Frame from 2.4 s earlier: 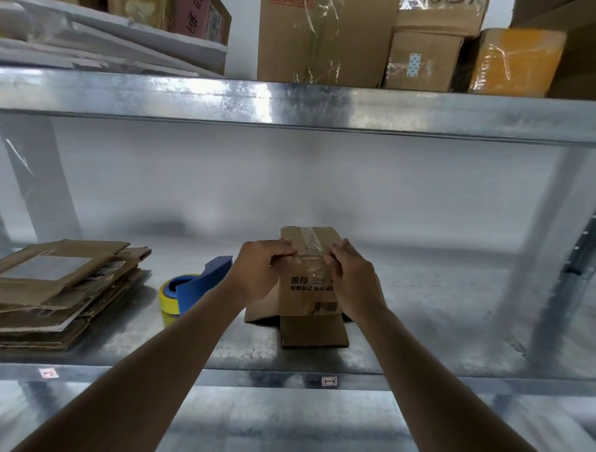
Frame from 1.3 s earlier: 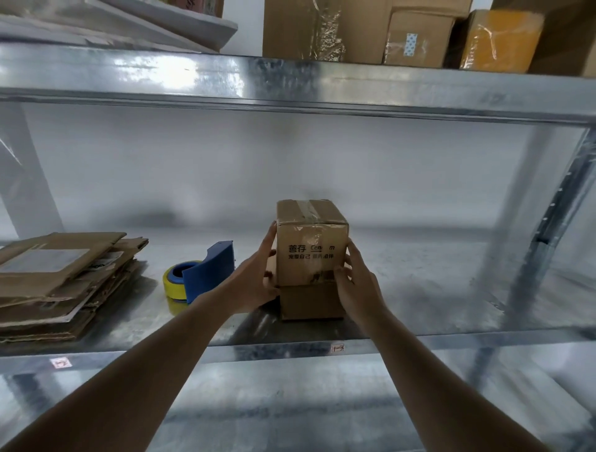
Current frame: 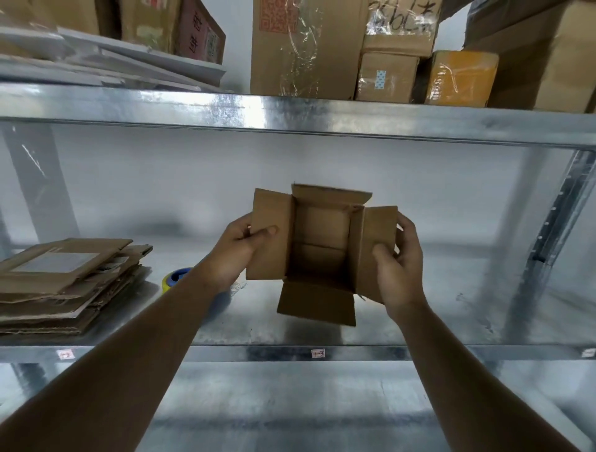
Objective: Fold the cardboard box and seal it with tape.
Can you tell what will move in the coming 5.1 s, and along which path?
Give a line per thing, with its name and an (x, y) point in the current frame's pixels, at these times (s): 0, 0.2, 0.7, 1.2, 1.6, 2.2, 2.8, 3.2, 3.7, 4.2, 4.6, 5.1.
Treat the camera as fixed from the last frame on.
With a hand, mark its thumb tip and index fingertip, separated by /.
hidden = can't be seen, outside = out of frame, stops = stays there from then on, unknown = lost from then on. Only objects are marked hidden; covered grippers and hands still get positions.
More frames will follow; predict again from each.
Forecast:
small cardboard box with black printing: (321, 250) (318, 251) (316, 264) (316, 271) (319, 275) (322, 274) (338, 275) (356, 280) (401, 281) (429, 277) (466, 262) (499, 258)
left hand: (272, 231)/(277, 221) (268, 223)/(256, 195) (292, 243)/(273, 222) (309, 265)/(294, 242) (312, 260)/(299, 246) (315, 255)/(296, 249) (289, 267)/(311, 247) (327, 258)/(333, 253) (414, 263)/(378, 237) (451, 261)/(426, 239) (490, 241)/(460, 220) (522, 238)/(494, 215)
right hand: (378, 245)/(388, 211) (372, 242)/(393, 205) (364, 249)/(360, 246) (323, 243)/(339, 228) (334, 234)/(343, 224) (330, 236)/(343, 231) (347, 255)/(361, 261) (385, 267)/(388, 265) (478, 260)/(476, 257) (524, 263)/(521, 241) (545, 244)/(553, 224) (567, 245)/(578, 226)

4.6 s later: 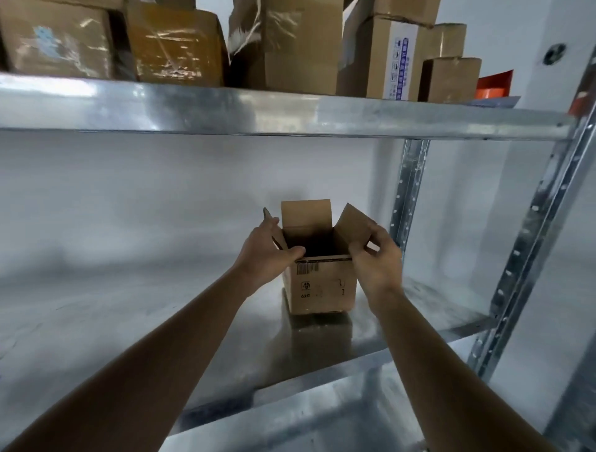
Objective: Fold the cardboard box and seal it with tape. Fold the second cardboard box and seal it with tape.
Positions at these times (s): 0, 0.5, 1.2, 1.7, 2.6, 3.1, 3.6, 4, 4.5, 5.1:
small cardboard box with black printing: (317, 264) (351, 254) (362, 247) (360, 246) (374, 231) (379, 230) stops
left hand: (305, 248)/(282, 224) (352, 235)/(330, 212) (390, 225)/(362, 206) (385, 231)/(354, 213) (376, 236)/(358, 219) (333, 270)/(315, 248) (139, 347)/(132, 310) outside outside outside
right hand: (357, 243)/(364, 220) (389, 238)/(399, 216) (420, 223)/(430, 207) (415, 223)/(427, 210) (407, 222)/(402, 222) (351, 257)/(344, 249) (166, 337)/(179, 316) outside outside outside

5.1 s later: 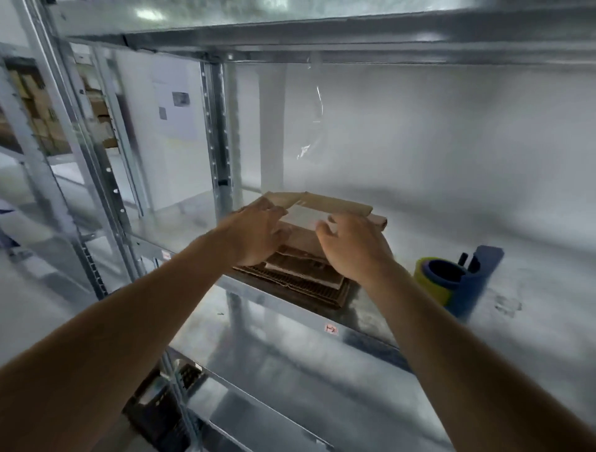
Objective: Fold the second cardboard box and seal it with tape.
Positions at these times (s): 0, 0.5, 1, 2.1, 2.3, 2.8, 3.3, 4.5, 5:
cardboard box with white label: (307, 216) (305, 217) (297, 213) (238, 229) (232, 240) (323, 269) (538, 311) outside outside
left hand: (289, 227)/(288, 212) (281, 214)/(269, 220) (274, 211)/(254, 202) (194, 254)/(199, 158) (169, 272)/(183, 152) (254, 338)/(277, 161) (521, 310)/(514, 205) outside outside
right hand: (319, 217)/(328, 221) (318, 216)/(330, 215) (309, 218)/(318, 211) (244, 214)/(289, 188) (253, 215)/(296, 197) (452, 210)/(477, 204) outside outside outside

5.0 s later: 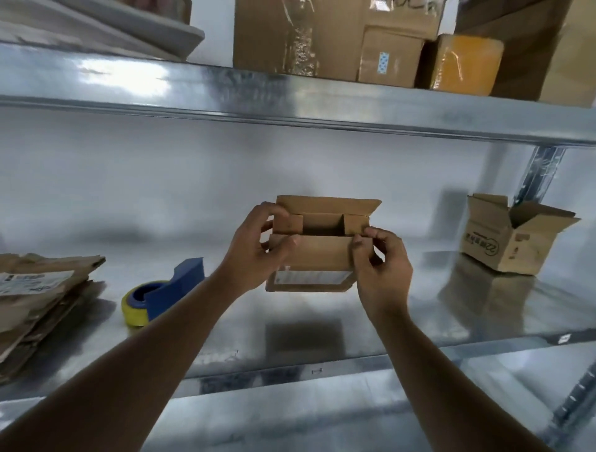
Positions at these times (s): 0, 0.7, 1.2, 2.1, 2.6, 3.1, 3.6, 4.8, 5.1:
cardboard box with white label: (317, 246) (327, 251) (324, 271) (305, 268) (319, 277) (325, 288) (312, 297) (311, 295) (303, 293)
left hand: (299, 234)/(291, 215) (308, 213)/(309, 218) (300, 227)/(292, 237) (300, 250)/(303, 223) (320, 257)/(319, 230) (326, 274)/(333, 244) (309, 289)/(321, 253) (288, 256)/(301, 257) (262, 250)/(262, 237)
right hand: (364, 237)/(367, 230) (365, 222)/(360, 211) (352, 226)/(347, 236) (342, 257)/(350, 273) (361, 256)/(360, 274) (374, 266)/(374, 285) (344, 270)/(348, 289) (298, 251)/(308, 258) (294, 249)/(300, 256)

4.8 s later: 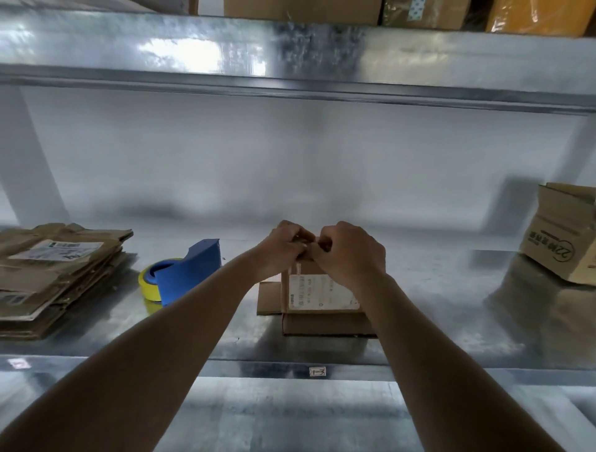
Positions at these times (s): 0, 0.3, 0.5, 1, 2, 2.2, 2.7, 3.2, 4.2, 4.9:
cardboard box with white label: (321, 289) (313, 286) (299, 284) (296, 284) (306, 282) stops
blue tape dispenser with yellow roll: (181, 274) (181, 274) (181, 274) (180, 257) (262, 208) (271, 211) (277, 210) (281, 205) (230, 196) (229, 221)
left hand: (301, 245)/(315, 247) (274, 236)/(276, 222) (224, 253)/(215, 232) (194, 276)/(194, 248) (248, 233)/(258, 207) (250, 233)/(262, 209) (254, 231)/(266, 206) (258, 225)/(272, 197) (230, 183)/(237, 179) (231, 203)/(234, 204)
right hand: (311, 240)/(322, 248) (307, 238)/(313, 246) (297, 238)/(302, 247) (293, 240)/(300, 248) (306, 226)/(304, 199) (309, 225)/(305, 198) (315, 221)/(312, 215) (327, 214)/(327, 219) (331, 222)/(329, 237) (326, 233)/(324, 244)

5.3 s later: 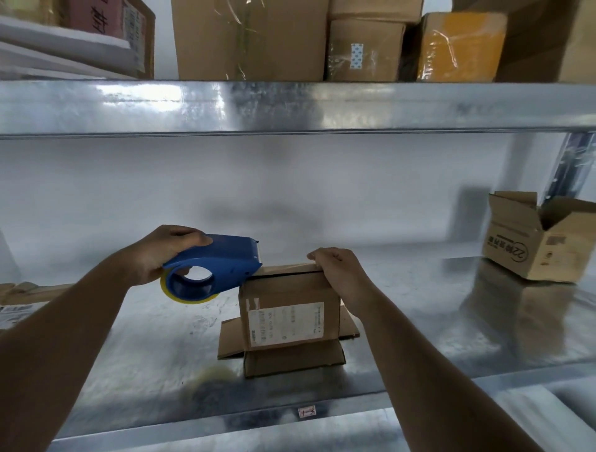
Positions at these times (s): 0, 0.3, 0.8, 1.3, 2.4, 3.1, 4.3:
blue tape dispenser with yellow roll: (210, 267) (207, 267) (212, 270) (212, 271) (211, 272) (210, 270) (182, 307)
left hand: (212, 241)/(212, 245) (212, 243)/(212, 244) (213, 246)/(214, 249) (215, 246)/(217, 247) (214, 247)/(214, 251) (212, 238)/(210, 247) (177, 281)/(177, 291)
right hand: (318, 253)/(308, 261) (339, 259)/(325, 260) (344, 269)/(349, 273) (344, 279)/(344, 283) (323, 254)/(322, 251) (291, 272)/(294, 284) (244, 274)/(292, 260)

